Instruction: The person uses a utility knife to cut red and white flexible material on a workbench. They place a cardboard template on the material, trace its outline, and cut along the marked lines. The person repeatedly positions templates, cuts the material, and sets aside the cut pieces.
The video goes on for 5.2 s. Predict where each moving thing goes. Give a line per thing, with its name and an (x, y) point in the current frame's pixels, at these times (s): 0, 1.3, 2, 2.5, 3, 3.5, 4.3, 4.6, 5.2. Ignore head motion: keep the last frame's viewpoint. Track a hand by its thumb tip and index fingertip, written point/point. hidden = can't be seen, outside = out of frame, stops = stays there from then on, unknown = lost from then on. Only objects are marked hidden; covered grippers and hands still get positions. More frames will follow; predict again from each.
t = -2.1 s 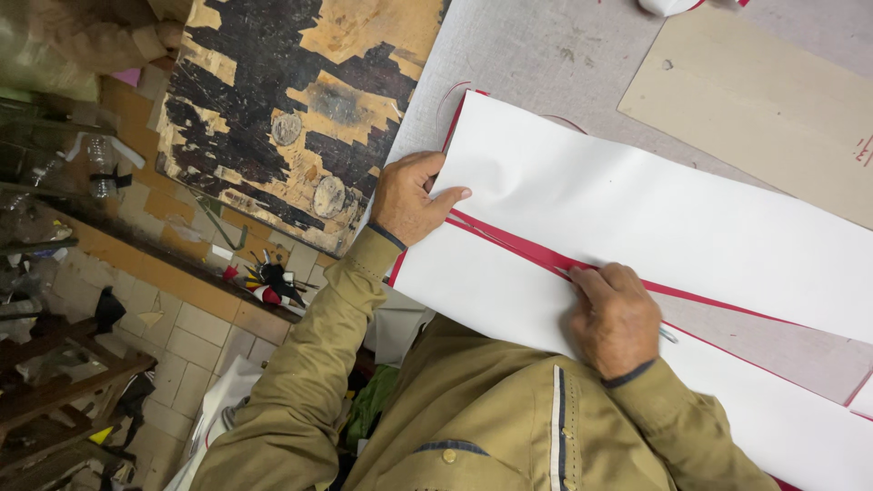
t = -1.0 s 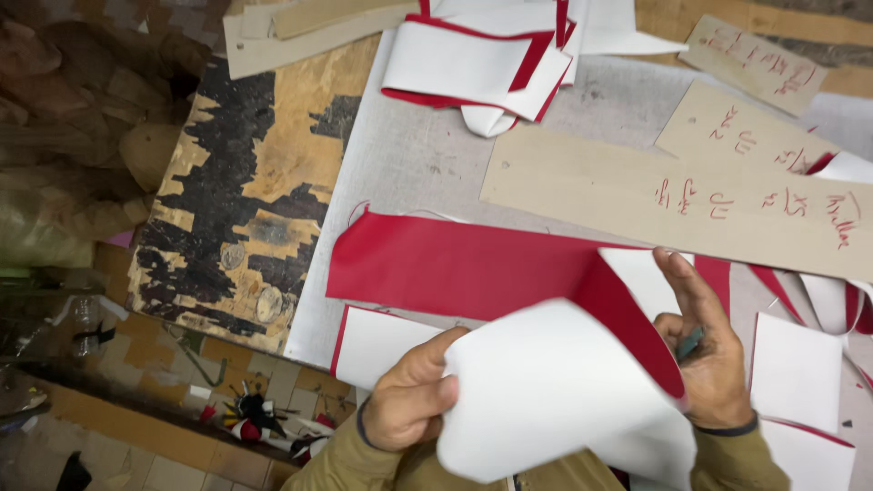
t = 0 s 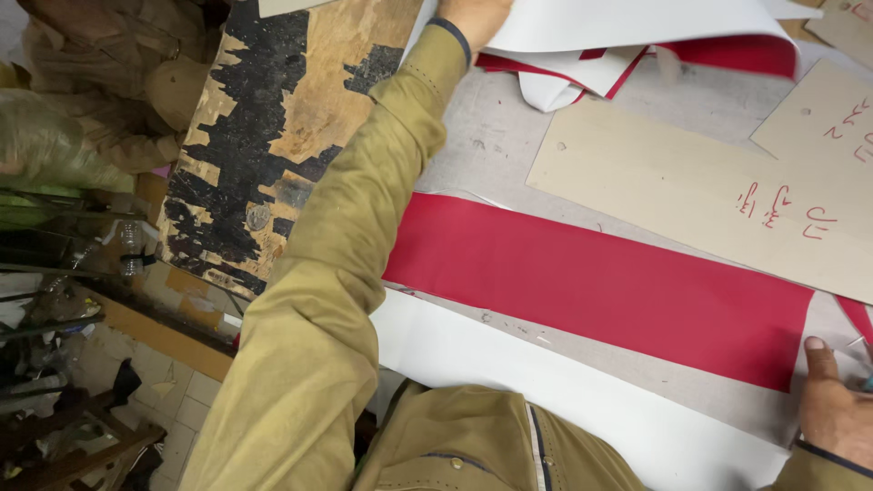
teal utility knife: (866, 385) (688, 351) (669, 346) (610, 258) (517, 193) (537, 39) outside outside (732, 363)
red and white material strip: (641, 25) (574, 26) stops
red and white material strip: (593, 286) (642, 322) (628, 301) (601, 301) (637, 302) (674, 263) stops
medium cardboard template: (825, 116) (825, 116) (825, 116) (825, 116) (825, 116) (825, 116) outside outside (606, 291)
thin red trimming: hidden (502, 202) (502, 202) (502, 202) (496, 205) (572, 169) (564, 158) stops
left hand: outside (542, 280)/(535, 258) (522, 274)/(520, 259) (569, 304)/(552, 243) (572, 304)/(554, 243) (569, 304)/(554, 244) (567, 303)/(542, 243) (545, 297)/(531, 229) (498, 305)/(509, 216)
right hand: (808, 350)/(859, 381) (648, 331)/(675, 308) (640, 325)/(666, 304) (607, 260)/(594, 233) (521, 195)/(508, 186) (534, 57)/(523, 24) outside outside (673, 343)/(707, 352)

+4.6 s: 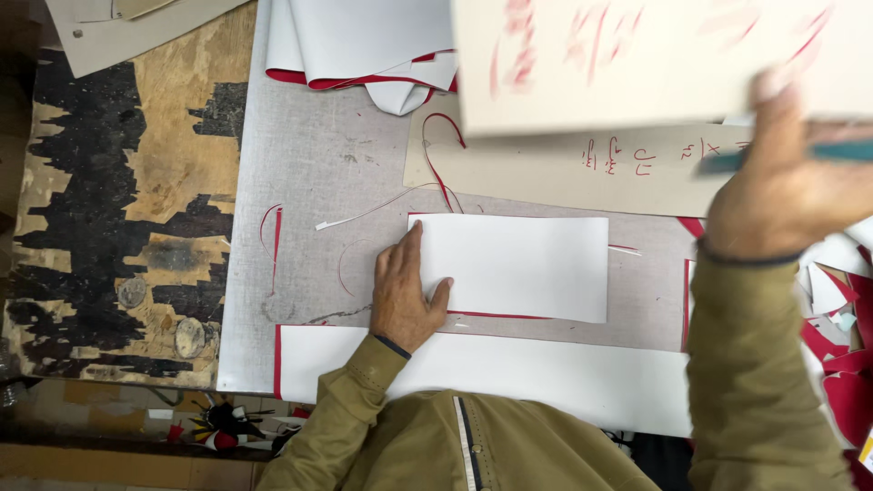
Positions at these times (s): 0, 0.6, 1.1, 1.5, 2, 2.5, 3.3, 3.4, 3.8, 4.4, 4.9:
teal utility knife: (818, 151) (616, 294) (611, 302) (606, 298) (597, 301) (601, 303) (612, 262) (609, 254) (604, 250) (598, 329) (637, 293)
red and white material strip: (510, 267) (510, 267) (510, 267) (510, 267) (510, 267) (510, 267) (510, 267) (510, 267) (510, 267) (510, 267) (558, 239)
medium cardboard template: (655, 61) (501, 265) (504, 267) (512, 266) (505, 263) (507, 260) (507, 265) (506, 265) (509, 263) (516, 263) (508, 298)
left hand: (449, 285)/(418, 227) (410, 306)/(394, 219) (422, 311)/(415, 248) (421, 313)/(414, 241) (512, 307)/(520, 251) (554, 309)/(581, 242) (553, 309)/(591, 245) (552, 309)/(592, 245) (553, 311)/(592, 243) (554, 311)/(590, 243) (522, 261)/(519, 215)
right hand: (741, 118)/(812, 73) (568, 293)/(596, 291) (580, 298)/(601, 295) (579, 293)/(598, 287) (577, 296)/(592, 295) (582, 296)/(601, 286) (604, 268)/(618, 240) (598, 259)/(614, 232) (596, 246)/(607, 229) (597, 327)/(601, 310) (624, 304)/(638, 281)

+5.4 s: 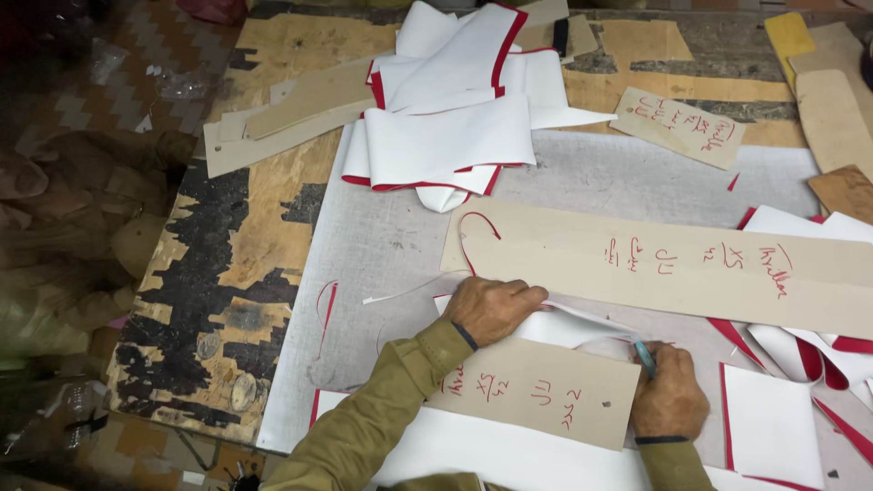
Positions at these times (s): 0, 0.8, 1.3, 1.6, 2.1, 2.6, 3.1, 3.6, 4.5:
teal utility knife: (644, 357) (664, 354) (627, 400) (608, 381) outside outside outside outside (618, 244)
red and white material strip: (566, 326) (457, 124) stops
medium cardboard template: (532, 389) (530, 373) (521, 381) (526, 387) (785, 353) outside stops
long cardboard template: (662, 263) (662, 263) (662, 263) (662, 263) (662, 263) (662, 263) (860, 265) outside outside
bunch of red and white scraps: (805, 341) (805, 341) (805, 341) (805, 341) (805, 341) (805, 341) (805, 341) (805, 341) (558, 233)
left hand: (548, 307)/(541, 296) (492, 400)/(484, 337) (468, 413)/(459, 358) (469, 411)/(453, 347) (475, 410)/(441, 346) (476, 412)/(446, 352) (457, 409)/(433, 351) (450, 407)/(428, 349) (464, 410)/(442, 352)
right hand: (641, 356)/(652, 351) (664, 349)/(678, 338) (573, 403)/(606, 388) (580, 436)/(615, 363) outside outside outside outside (626, 272)/(647, 231)

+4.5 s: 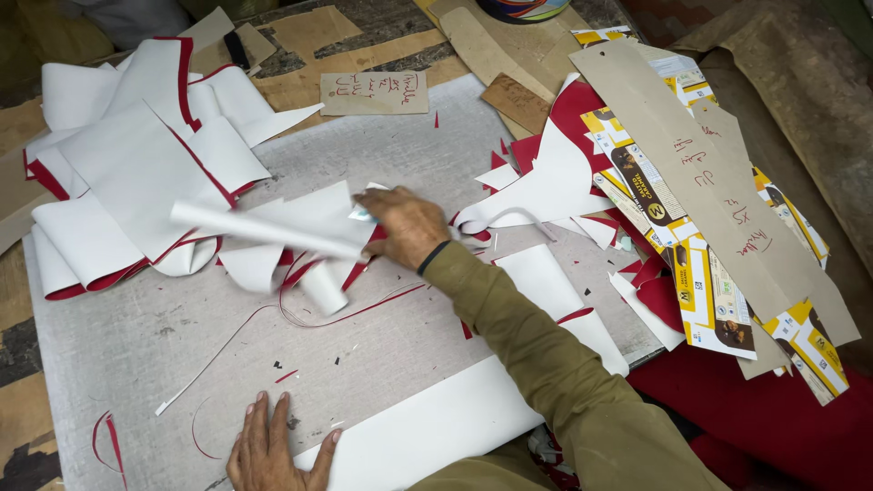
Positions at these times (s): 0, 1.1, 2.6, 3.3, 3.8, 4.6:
teal utility knife: (362, 214) (402, 189) (523, 208) (514, 190) (355, 250) (501, 192)
large red and white offcut: (552, 170) (402, 219) (403, 205) (368, 239) (184, 321) (189, 325)
bunch of red and white scraps: (293, 235) (169, 270) stops
left hand: (331, 435)/(281, 399) (332, 437)/(286, 397) (328, 426)/(269, 388) (275, 314)/(304, 291) (125, 420)/(140, 372) (452, 305)/(448, 262)
right hand: (383, 233)/(375, 192) (388, 197)/(403, 178) (509, 237)/(527, 208) (481, 209)/(506, 183) (357, 260)/(354, 244) (488, 210)/(490, 178)

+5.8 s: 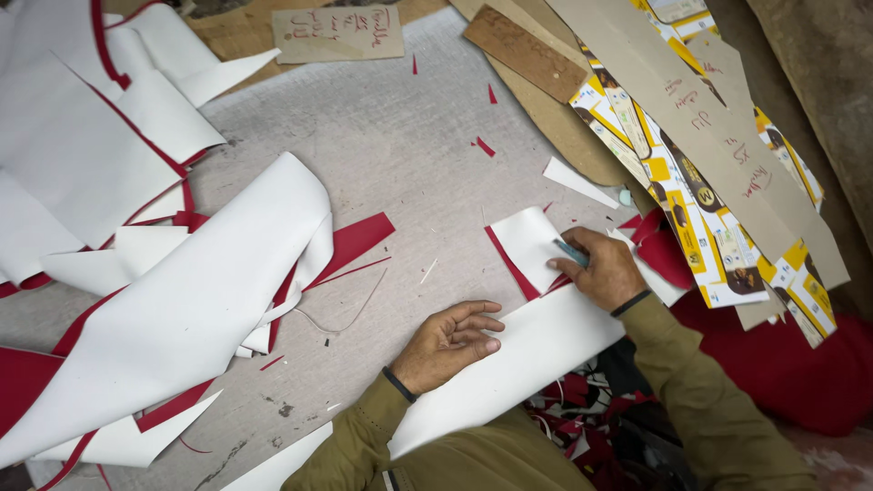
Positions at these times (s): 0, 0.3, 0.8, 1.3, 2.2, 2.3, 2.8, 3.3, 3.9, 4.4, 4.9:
teal utility knife: (572, 252) (492, 305) (454, 318) (498, 244) (387, 63) (424, 149) (476, 310) (489, 309) (483, 315) (483, 243) (347, 295)
small cardboard template: (337, 33) (337, 33) (337, 33) (337, 33) (329, 100) (329, 108) (411, 303) (415, 302) (412, 304) (417, 302) (418, 295)
small red and white material piece: (529, 248) (431, 284) (349, 389) (398, 298) (368, 291) (372, 293) (341, 283) stops
left hand: (496, 347)/(498, 309) (433, 300)/(427, 249) (313, 325)/(366, 287) (365, 329)/(328, 305) (362, 334)/(350, 310) (365, 341)/(329, 311) (392, 380)/(355, 337) (391, 366)/(372, 343) (388, 368)/(377, 349) (395, 371)/(407, 326) (397, 371)/(409, 327)
right hand: (556, 258)/(565, 239) (478, 296)/(475, 273) (417, 328)/(415, 322) (473, 266)/(481, 251) (379, 67)/(379, 74) (400, 142)/(389, 135) (471, 312)/(459, 277) (470, 312)/(467, 284) (472, 309)/(467, 294) (470, 250)/(457, 236) (374, 297)/(347, 296)

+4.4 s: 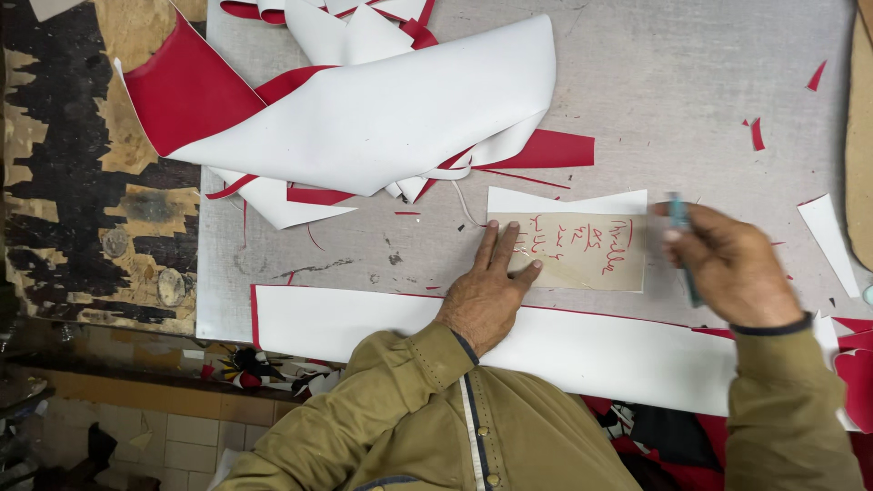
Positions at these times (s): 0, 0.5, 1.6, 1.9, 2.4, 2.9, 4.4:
teal utility knife: (681, 239) (508, 201) (653, 285) (648, 285) (555, 230) hidden (668, 240)
left hand: (500, 295)/(536, 265) (500, 296)/(537, 266) (519, 294)/(536, 274) (514, 294)/(537, 273) (525, 295)/(538, 274) (528, 294)/(538, 274) (530, 292)/(513, 201)
right hand: (660, 237)/(655, 214) (530, 220)/(509, 203) (631, 281)/(638, 263) (628, 276)/(637, 263) (575, 223)/(563, 212) (529, 229)/(517, 213) (605, 255)/(655, 234)

